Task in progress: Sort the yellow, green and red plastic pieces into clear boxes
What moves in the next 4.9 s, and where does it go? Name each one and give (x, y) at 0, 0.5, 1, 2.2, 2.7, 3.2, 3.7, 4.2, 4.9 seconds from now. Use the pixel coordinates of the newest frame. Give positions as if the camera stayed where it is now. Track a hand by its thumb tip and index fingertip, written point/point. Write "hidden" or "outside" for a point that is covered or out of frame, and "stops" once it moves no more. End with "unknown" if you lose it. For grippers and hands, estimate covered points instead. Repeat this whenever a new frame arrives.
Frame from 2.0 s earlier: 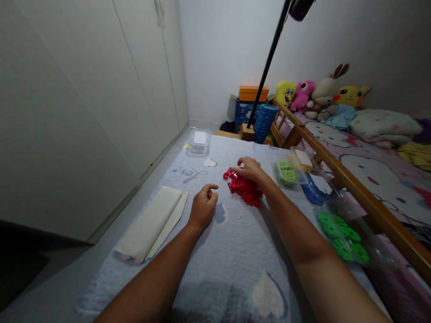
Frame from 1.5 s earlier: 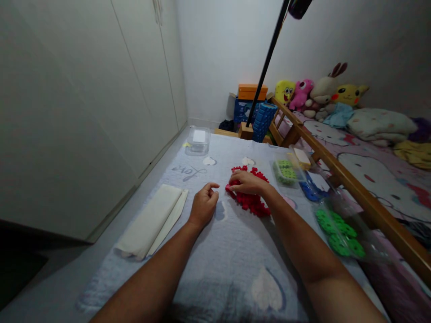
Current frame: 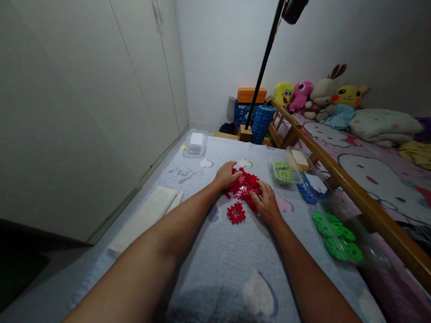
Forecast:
clear plastic box: (195, 147) (195, 147) (195, 146) (207, 174) (209, 185) (209, 186) (209, 191) (210, 198) (211, 198)
clear lid with white label: (197, 138) (197, 138) (196, 139) (207, 164) (210, 177) (208, 178) (209, 183) (211, 188) (211, 188)
pile of red plastic pieces: (245, 186) (247, 190) (241, 186) (246, 196) stops
left hand: (240, 173)/(237, 163) (241, 182)/(242, 176) (205, 162)/(207, 154) (203, 198)/(208, 185) (207, 198)/(207, 190) (201, 188)/(199, 177) (198, 191)/(194, 177) (199, 189)/(199, 180) (200, 190)/(201, 181)
right hand: (250, 192)/(253, 181) (240, 202)/(245, 183) (232, 209)/(231, 193) (233, 210)/(232, 196) (235, 204)/(233, 191) (230, 198)/(229, 188) (222, 193)/(223, 181) (227, 177)/(227, 178) (227, 176)/(226, 173)

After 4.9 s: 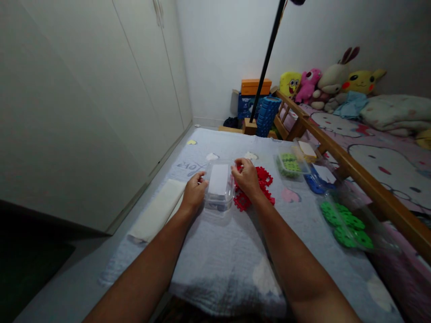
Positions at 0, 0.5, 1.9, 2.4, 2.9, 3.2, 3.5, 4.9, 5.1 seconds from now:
clear lid with white label: (219, 179) (218, 181) (218, 180) (216, 180) (215, 179) (214, 176) (214, 176) (175, 158) (184, 163)
left hand: (208, 182)/(209, 174) (207, 180)/(207, 173) (206, 179)/(208, 172) (205, 178)/(207, 171) (203, 177)/(205, 169) (202, 176)/(202, 166) (202, 177)/(202, 166) (173, 171)/(161, 158) (176, 170)/(170, 160)
right hand: (234, 168)/(233, 165) (233, 169)/(234, 168) (232, 172)/(232, 163) (230, 173)/(232, 162) (228, 173)/(232, 161) (226, 172)/(232, 159) (233, 179)/(234, 158) (227, 202)/(228, 195) (230, 201)/(228, 196)

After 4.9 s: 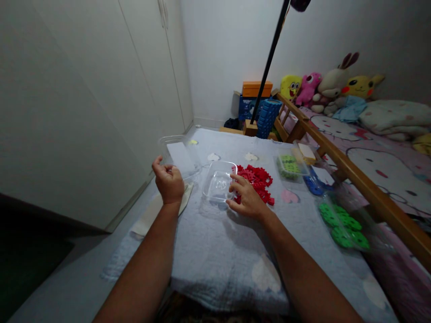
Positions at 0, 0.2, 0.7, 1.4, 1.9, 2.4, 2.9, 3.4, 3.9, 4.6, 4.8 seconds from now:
clear lid with white label: (180, 157) (188, 161) (199, 172) stops
pile of red plastic pieces: (256, 182) (256, 182) (257, 184) (254, 187) (258, 190) (262, 189) (255, 196) (258, 199) (264, 188) (267, 192) (267, 192)
red square toothed piece: (242, 203) (242, 203) (242, 203) (242, 203) (242, 203) (242, 203) (242, 203) (242, 203) (245, 209) (235, 188) (228, 192)
left hand: (175, 169)/(164, 157) (178, 169)/(173, 158) (187, 172)/(188, 165) (195, 174)/(191, 166) (206, 176)/(202, 168) (204, 181)/(205, 171) (210, 180)/(210, 174) stops
right hand: (228, 201)/(229, 194) (231, 200)/(229, 195) (239, 179)/(236, 176) (235, 176)/(232, 174) (240, 190)/(238, 188) (238, 191)/(236, 190) (248, 173)/(245, 165) (249, 186)/(246, 184) (247, 216)/(242, 208) (241, 187)/(237, 187) (233, 191)/(230, 189)

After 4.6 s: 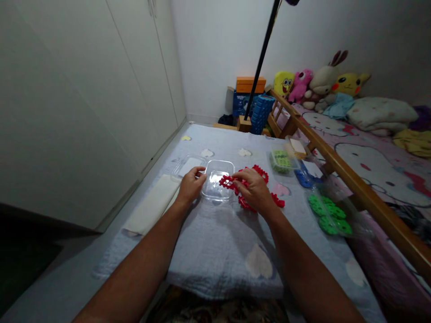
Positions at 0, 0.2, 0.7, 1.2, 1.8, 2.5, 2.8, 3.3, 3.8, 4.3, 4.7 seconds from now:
red square toothed piece: (228, 182) (222, 187) (215, 191) stops
small red plastic piece: hidden hidden hidden hidden (234, 180) (226, 188) stops
small red plastic piece: hidden hidden hidden hidden hidden hidden hidden hidden (247, 183) (231, 179) (228, 189)
right hand: (235, 181)/(230, 182) (227, 186)/(224, 184) (236, 181)/(232, 182) (238, 187)/(236, 182) (236, 183)/(233, 178) (238, 181)/(235, 180) (236, 188)/(237, 189) (241, 190)/(239, 189) (245, 185)/(245, 185) (235, 183)/(234, 185) (231, 184)/(228, 186)

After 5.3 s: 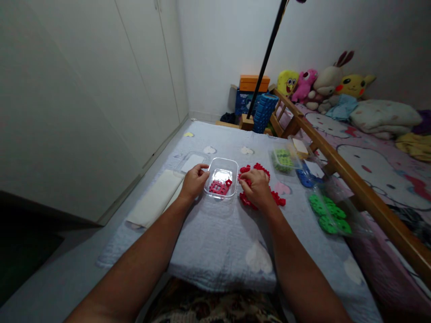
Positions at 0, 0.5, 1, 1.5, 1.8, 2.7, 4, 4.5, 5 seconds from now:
small red plastic piece: hidden hidden hidden hidden (243, 195) (251, 180) (228, 186) (221, 190) (221, 190)
right hand: (241, 180)/(238, 180) (241, 196)/(240, 195) (240, 203)/(238, 194) (241, 199)/(241, 192) (241, 198)/(242, 197) (252, 183)/(250, 183) (230, 183)/(226, 182) (245, 182)/(242, 177) (242, 187)/(240, 186)

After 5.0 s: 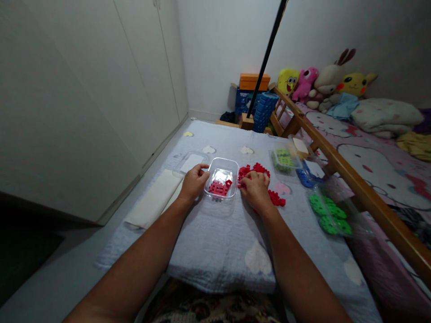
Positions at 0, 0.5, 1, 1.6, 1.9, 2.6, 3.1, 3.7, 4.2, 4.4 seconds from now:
red toothed ring piece: hidden (249, 179) (226, 172) (220, 178) stops
red toothed flat piece: hidden hidden hidden hidden hidden (254, 174) (229, 172) (221, 177) stops
right hand: (242, 187)/(240, 186) (247, 179)/(245, 177) (229, 178)/(228, 177) (228, 173)/(227, 172) (251, 173)/(251, 173) (250, 180)/(251, 171) (229, 178)/(227, 168) (224, 175)/(219, 172) (247, 169)/(245, 163) (243, 174)/(242, 165)

